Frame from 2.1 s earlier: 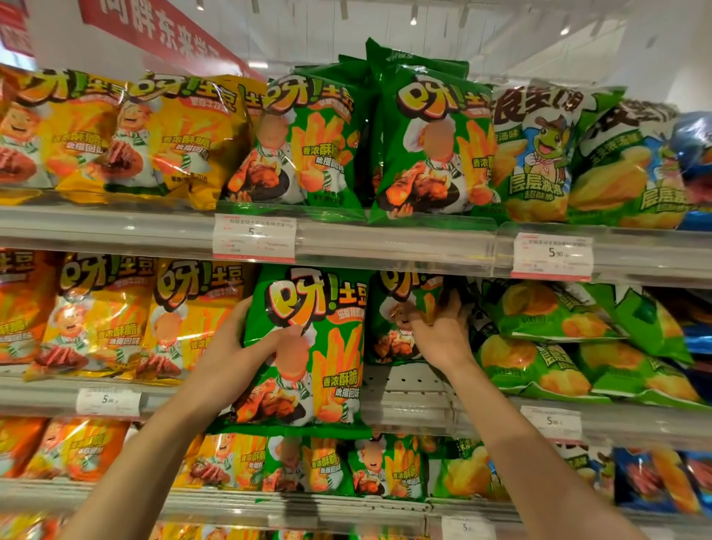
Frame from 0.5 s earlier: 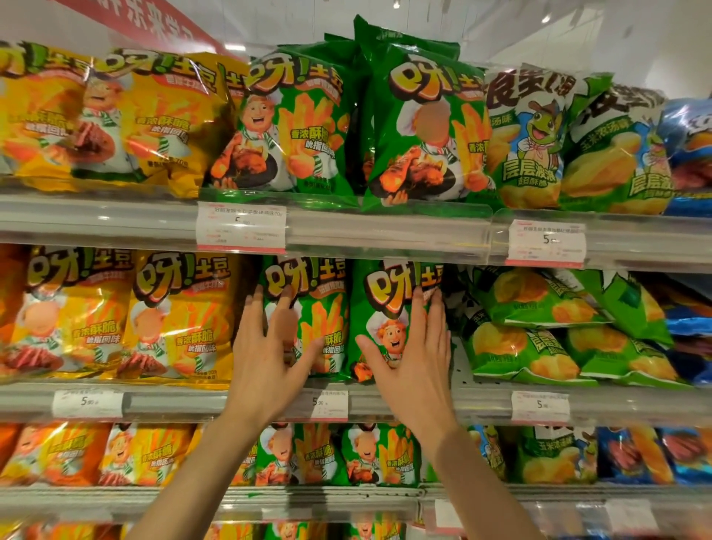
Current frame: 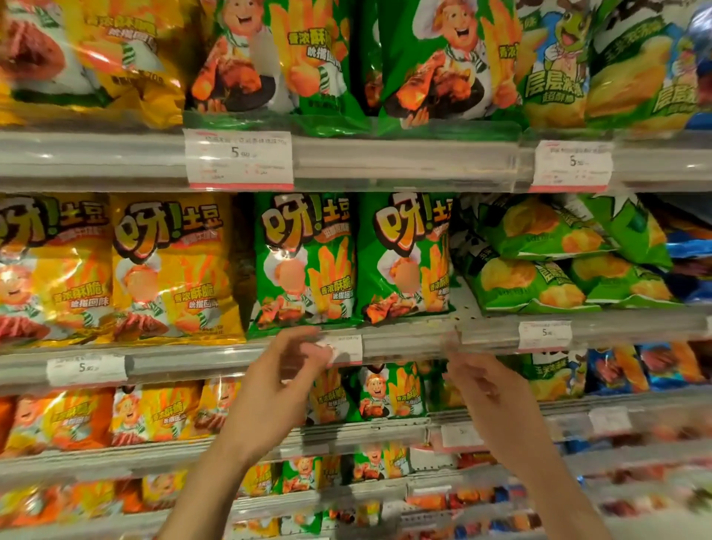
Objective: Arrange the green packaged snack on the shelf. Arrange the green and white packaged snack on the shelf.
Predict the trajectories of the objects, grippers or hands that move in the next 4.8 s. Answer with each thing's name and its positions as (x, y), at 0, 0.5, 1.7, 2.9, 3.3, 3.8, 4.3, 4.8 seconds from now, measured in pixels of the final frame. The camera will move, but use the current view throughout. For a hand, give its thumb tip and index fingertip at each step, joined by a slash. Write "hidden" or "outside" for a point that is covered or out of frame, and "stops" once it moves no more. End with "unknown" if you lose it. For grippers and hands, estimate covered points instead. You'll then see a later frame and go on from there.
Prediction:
green and white corn chip bag: (540, 228) (540, 228) (546, 233) (523, 248) (523, 248) (525, 249) (523, 249) (543, 292)
green and white corn chip bag: (629, 226) (629, 226) (624, 231) (609, 245) (592, 248) (602, 234) (622, 227) (625, 225)
left hand: (325, 351)/(326, 332) (445, 377)/(443, 363) (561, 234)/(505, 212) (549, 227)/(504, 196) (547, 230)/(504, 198) (553, 230)/(502, 200) (555, 222)/(491, 203) (596, 254)/(526, 226)
right hand: (452, 371)/(445, 365) (561, 385)/(551, 381) (651, 247)/(670, 218) (660, 237)/(637, 204) (633, 231)/(643, 198) (617, 224)/(636, 205) (630, 230)/(633, 215) (599, 260)/(592, 233)

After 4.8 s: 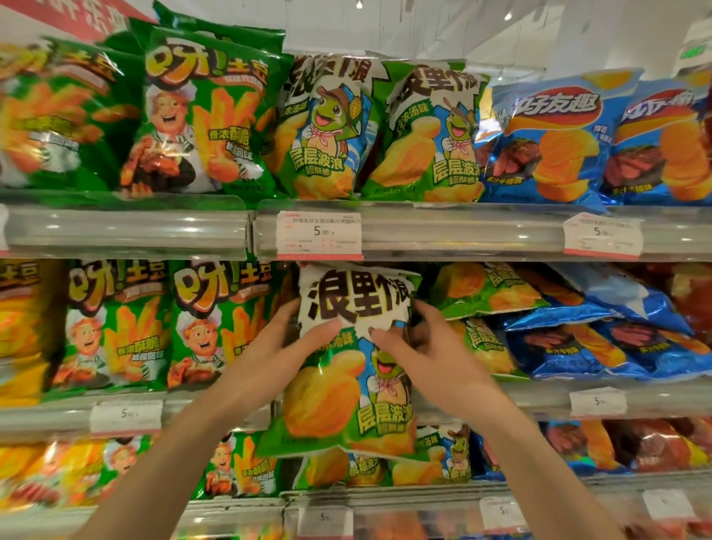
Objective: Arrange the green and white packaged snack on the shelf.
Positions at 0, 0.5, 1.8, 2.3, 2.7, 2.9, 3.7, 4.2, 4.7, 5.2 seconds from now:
green and white corn chip bag: (350, 359) (251, 358) (232, 359) (236, 357) (292, 355) (331, 336) (348, 314) stops
green and white corn chip bag: (363, 349) (366, 341) (342, 306) (351, 301) (366, 303) hidden hidden hidden hidden hidden
left hand: (340, 323)/(316, 289) (232, 324)/(212, 297) (211, 326)/(191, 293) (222, 320)/(196, 287) (277, 322)/(241, 286) (271, 320)/(248, 282) (255, 358)/(244, 306) (246, 356)/(241, 321) (330, 412)/(327, 391) (421, 391)/(419, 369)
right hand: (374, 327)/(410, 296) (341, 312)/(385, 295) (346, 310)/(376, 292) (350, 305)/(388, 289) (316, 319)/(327, 324) (348, 295)/(361, 300) (338, 319)/(385, 275) (349, 334)/(369, 301) (470, 412)/(460, 406) (551, 386)/(542, 390)

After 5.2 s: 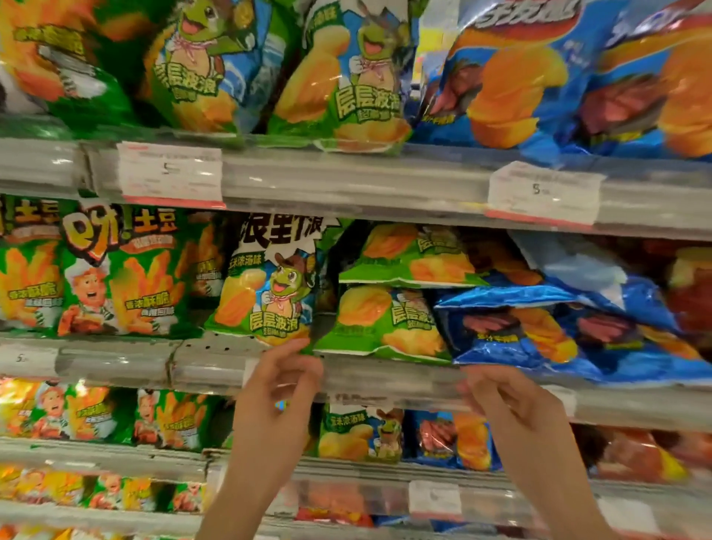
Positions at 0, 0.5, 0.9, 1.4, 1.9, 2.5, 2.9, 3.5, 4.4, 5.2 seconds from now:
green and white corn chip bag: (409, 256) (410, 257) (402, 259) (407, 278) (403, 308) (281, 306) (255, 304) (238, 300) (251, 306) (335, 289)
green and white corn chip bag: (386, 323) (386, 323) (386, 323) (386, 323) (388, 319) (390, 314) (381, 301) (360, 268) (363, 261) hidden
left hand: (314, 367)/(315, 343) (372, 279)/(364, 245) (376, 271)/(374, 242) (362, 265)/(360, 267) (401, 266)/(371, 249) (255, 281)/(238, 250) (221, 277)/(202, 250) (206, 274)/(187, 249) (222, 288)/(202, 259) (252, 271)/(244, 241)
right hand: (474, 376)/(462, 380) (471, 270)/(469, 266) (444, 265)/(455, 251) (439, 248)/(453, 251) (445, 304)/(465, 277) (370, 278)/(399, 269) (355, 285)/(405, 261) (359, 250)/(398, 221) (357, 254)/(407, 227) (349, 260)/(381, 235)

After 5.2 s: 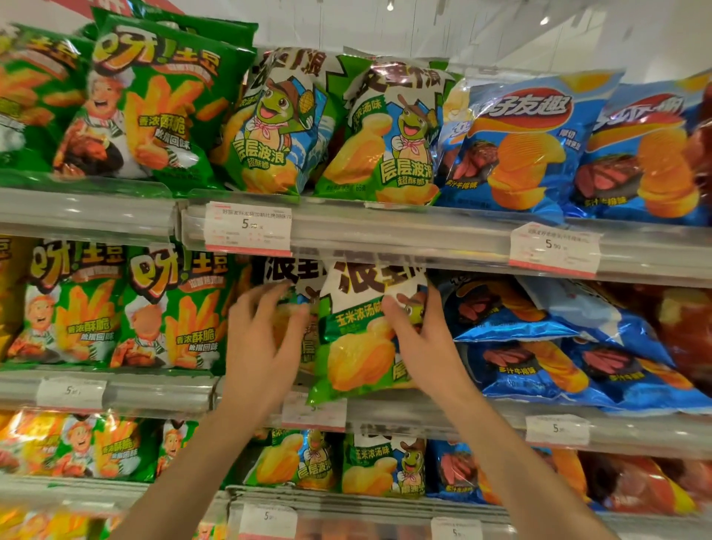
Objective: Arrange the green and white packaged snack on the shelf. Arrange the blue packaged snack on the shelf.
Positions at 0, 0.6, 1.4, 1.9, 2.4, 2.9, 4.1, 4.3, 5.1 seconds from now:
green and white corn chip bag: (367, 325) (393, 320) stops
blue potato chip bag: (590, 314) (590, 314) (590, 314) (590, 314) (590, 314) (590, 314) (584, 309) (601, 313) (612, 328)
left hand: (304, 310)/(290, 282) (317, 332)/(288, 296) (291, 343)/(285, 316) (306, 425)/(308, 406) (460, 466)/(461, 443) (503, 449)/(504, 429) (508, 320)/(482, 298) (504, 324)/(480, 304) (504, 325)/(476, 301)
right hand: (386, 300)/(409, 277) (361, 331)/(414, 283) (393, 364)/(416, 324) (444, 472)/(440, 460) (610, 491)/(599, 477) (662, 488)/(650, 478) (607, 331)/(610, 299) (619, 329)/(607, 304) (600, 313)/(631, 300)

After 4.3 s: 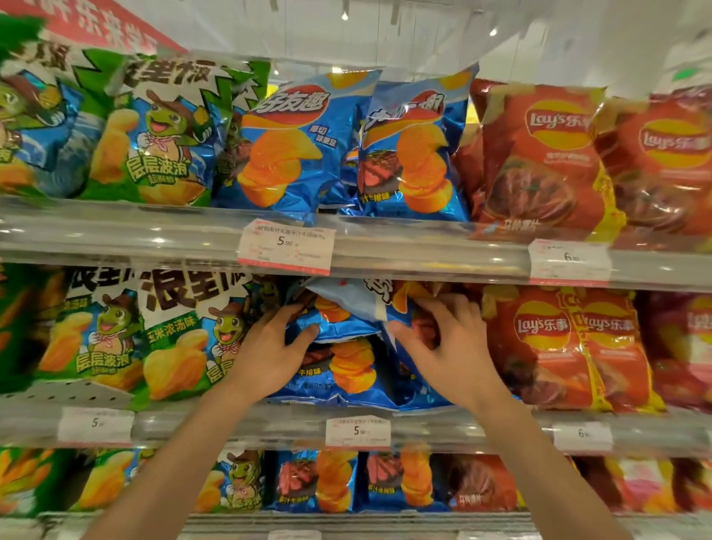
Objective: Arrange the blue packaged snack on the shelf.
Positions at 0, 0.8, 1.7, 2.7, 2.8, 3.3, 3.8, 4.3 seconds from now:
blue potato chip bag: (332, 315) (331, 311) (329, 312) (322, 338) (320, 340) (230, 355) (187, 358) (195, 360)
blue potato chip bag: (336, 373) (336, 373) (336, 373) (336, 373) (336, 373) (334, 367) (317, 347) (327, 321)
blue potato chip bag: (398, 310) (421, 324) (424, 312) (437, 315) stops
left hand: (314, 325)/(303, 305) (314, 326)/(302, 303) (311, 335)/(302, 306) (311, 302)/(298, 299) (323, 313)/(304, 302) (221, 339)/(191, 309) (178, 335)/(138, 307) (187, 339)/(150, 292)
right hand: (397, 325)/(415, 301) (397, 310)/(446, 295) (403, 308)/(423, 310) (346, 324)/(357, 337) (339, 331)/(350, 336) (316, 331)/(351, 318) (310, 338)/(342, 294) (314, 319)/(364, 308)

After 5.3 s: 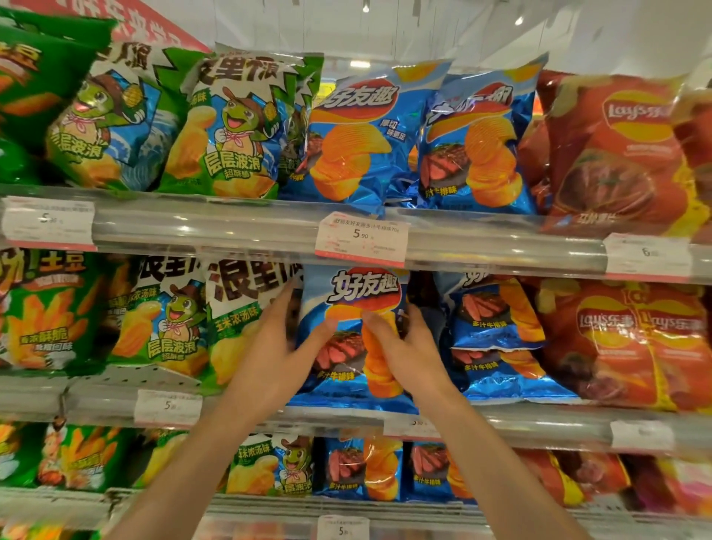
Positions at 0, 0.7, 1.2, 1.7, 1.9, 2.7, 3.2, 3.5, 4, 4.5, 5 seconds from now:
blue potato chip bag: (354, 334) (369, 329) (375, 327) (375, 327) (375, 327) (375, 327) (375, 327) (375, 327) (375, 327) hidden hidden
blue potato chip bag: (489, 310) (489, 310) (489, 310) (489, 310) (489, 310) (511, 325) (500, 332) (494, 338) (505, 340) (415, 347) (379, 345)
blue potato chip bag: (506, 375) (506, 375) (506, 375) (506, 375) (506, 375) (506, 375) (506, 375) (506, 375) (506, 366) (505, 357) (503, 330)
left hand: (337, 321)/(311, 281) (286, 349)/(287, 303) (331, 365)/(327, 327) (430, 391)/(428, 365) (457, 361)/(446, 336) (493, 341)/(480, 307) (485, 315)/(468, 307) (483, 297)/(453, 295) (516, 310)/(496, 284) (399, 322)/(388, 293) (360, 320)/(342, 292)
right hand: (368, 311)/(384, 294) (356, 331)/(382, 289) (420, 375)/(421, 356) (582, 403)/(578, 394) (601, 386)/(595, 375) (604, 354)/(570, 349) (544, 325)/(543, 320) (548, 335)/(542, 323) (563, 316)/(543, 326) (473, 327)/(503, 312) (491, 328)/(504, 313)

